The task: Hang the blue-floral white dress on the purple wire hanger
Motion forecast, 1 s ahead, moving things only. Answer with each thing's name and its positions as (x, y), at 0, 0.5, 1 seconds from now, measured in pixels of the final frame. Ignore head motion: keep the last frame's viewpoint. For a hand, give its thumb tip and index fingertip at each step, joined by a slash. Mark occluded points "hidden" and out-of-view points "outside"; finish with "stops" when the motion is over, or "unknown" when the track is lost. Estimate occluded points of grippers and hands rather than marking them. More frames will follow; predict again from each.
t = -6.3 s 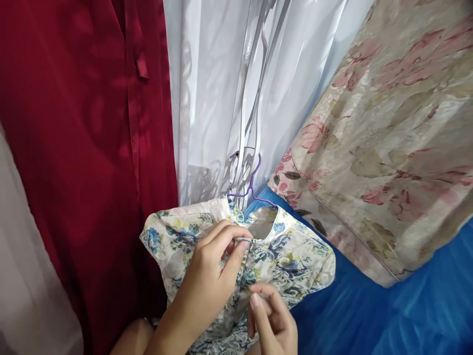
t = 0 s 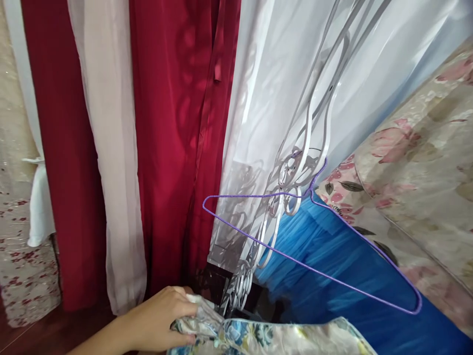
blue-floral white dress: (262, 339) (255, 295) (249, 301)
left hand: (195, 339)/(185, 333) (188, 222)/(196, 226) (222, 203)/(230, 206)

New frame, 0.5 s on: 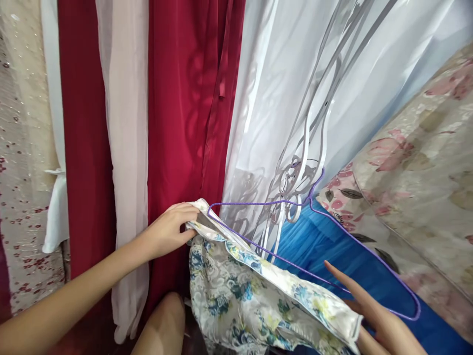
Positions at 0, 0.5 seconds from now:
left hand: (195, 229)/(202, 232) (227, 211)/(235, 214)
right hand: (334, 306)/(322, 264) (317, 324)/(290, 273)

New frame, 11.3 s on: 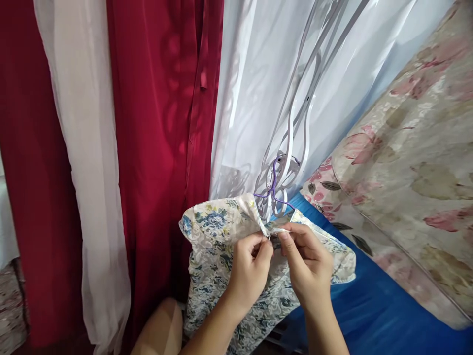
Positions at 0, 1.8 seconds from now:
blue-floral white dress: (255, 286) (264, 295)
left hand: (271, 240)/(270, 259) (253, 261)/(244, 244)
right hand: (281, 234)/(279, 232) (375, 275)/(380, 273)

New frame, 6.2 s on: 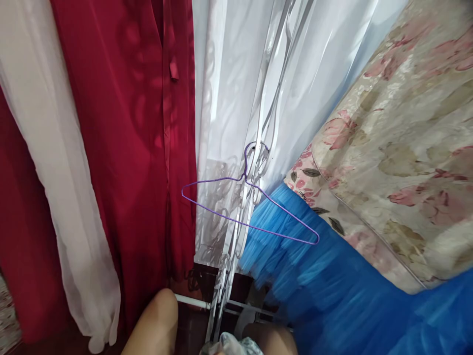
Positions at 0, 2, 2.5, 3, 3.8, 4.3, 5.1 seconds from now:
blue-floral white dress: hidden hidden (226, 346) (213, 318) (215, 276) (213, 276) (221, 285)

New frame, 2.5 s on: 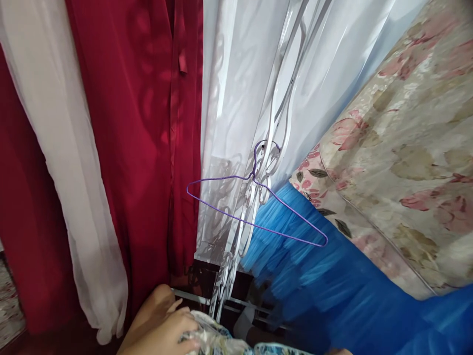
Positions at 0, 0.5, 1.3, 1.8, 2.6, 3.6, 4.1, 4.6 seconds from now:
blue-floral white dress: (229, 343) (219, 316) (220, 274) (219, 274) (227, 284) (247, 270) (249, 276) (233, 268)
left hand: (201, 347)/(198, 347) (172, 266)/(161, 288) (176, 201)/(185, 204) (167, 208)/(174, 208) (210, 191)/(200, 196) (196, 199)/(195, 203) (183, 194)/(183, 201) (167, 204)/(173, 205)

